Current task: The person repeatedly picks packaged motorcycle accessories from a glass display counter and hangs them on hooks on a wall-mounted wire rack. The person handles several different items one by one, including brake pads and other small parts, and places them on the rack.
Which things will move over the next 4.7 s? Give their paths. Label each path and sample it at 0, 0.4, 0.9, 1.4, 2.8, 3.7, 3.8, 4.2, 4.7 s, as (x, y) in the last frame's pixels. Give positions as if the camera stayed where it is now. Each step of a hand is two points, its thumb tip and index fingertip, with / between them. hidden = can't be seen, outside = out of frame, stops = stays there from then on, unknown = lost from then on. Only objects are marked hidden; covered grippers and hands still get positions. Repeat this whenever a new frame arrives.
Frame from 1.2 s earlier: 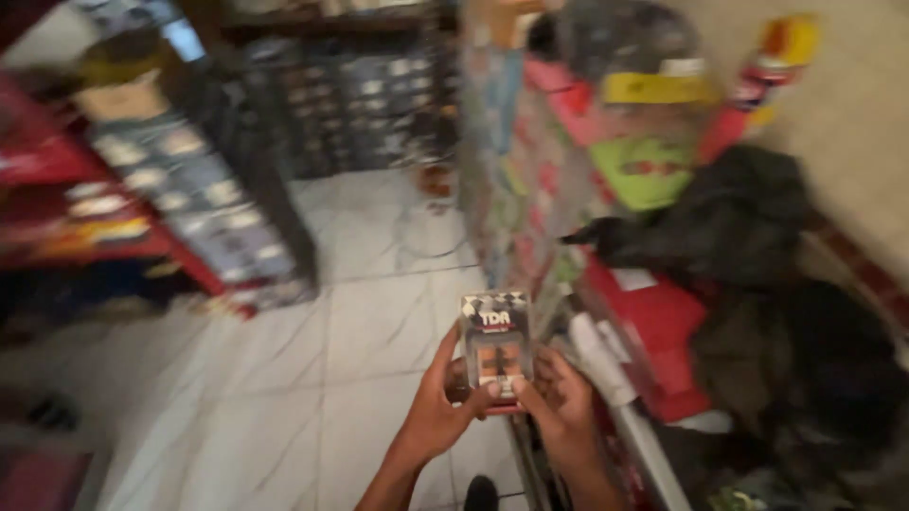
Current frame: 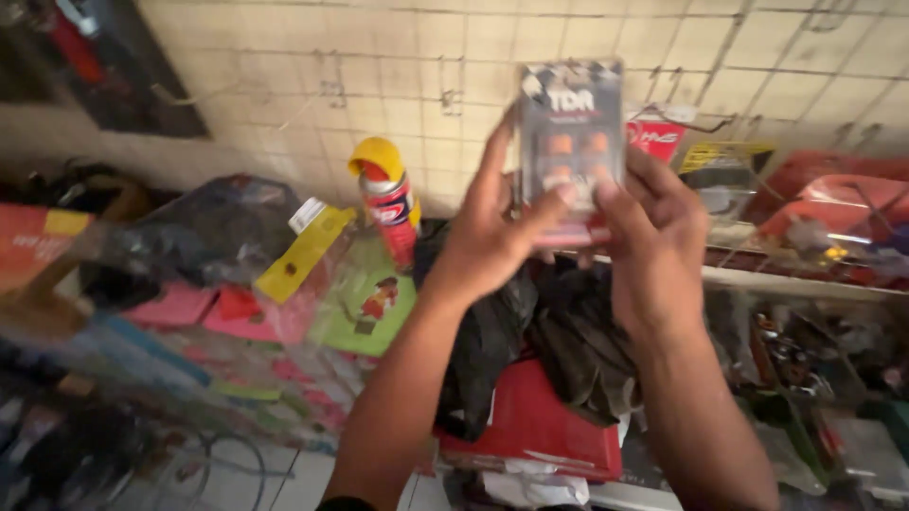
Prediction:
black TDR blister pack with orange rollers: (570, 152) (566, 135) (538, 155) (554, 143) (553, 133) hidden hidden hidden hidden
left hand: (568, 196)/(526, 103) (563, 157)/(545, 76) (534, 194)/(503, 118) (555, 125)/(558, 103) (520, 201)/(530, 151) outside outside outside unknown
right hand: (606, 191)/(603, 154) (600, 157)/(601, 127) (555, 188)/(574, 156) (540, 213)/(581, 162) (553, 206)/(549, 142) outside outside outside outside

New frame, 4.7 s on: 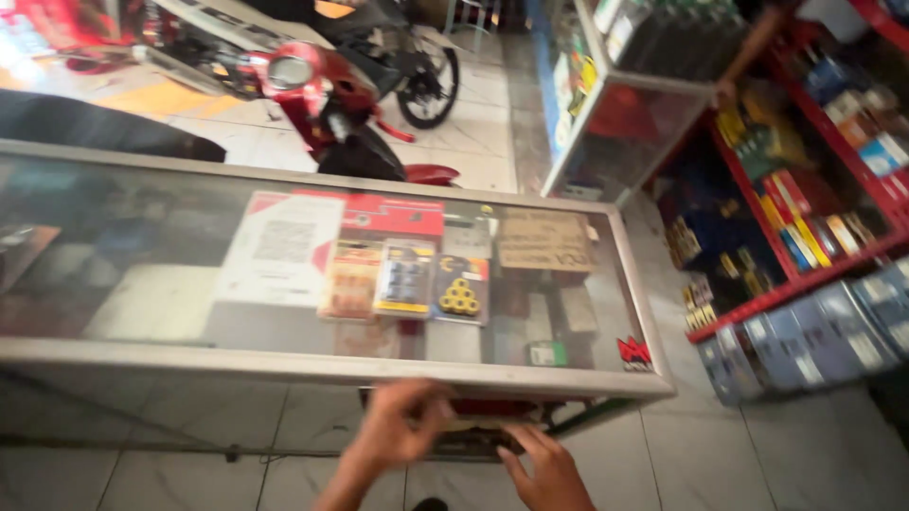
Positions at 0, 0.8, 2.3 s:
tan and orange parts blister pack: (351, 280) (341, 304) (471, 389)
left hand: (437, 401)/(439, 399) (371, 312)/(313, 294) (454, 354)/(460, 335)
right hand: (501, 450)/(504, 422) (360, 369)/(371, 320) (461, 431)/(482, 408)

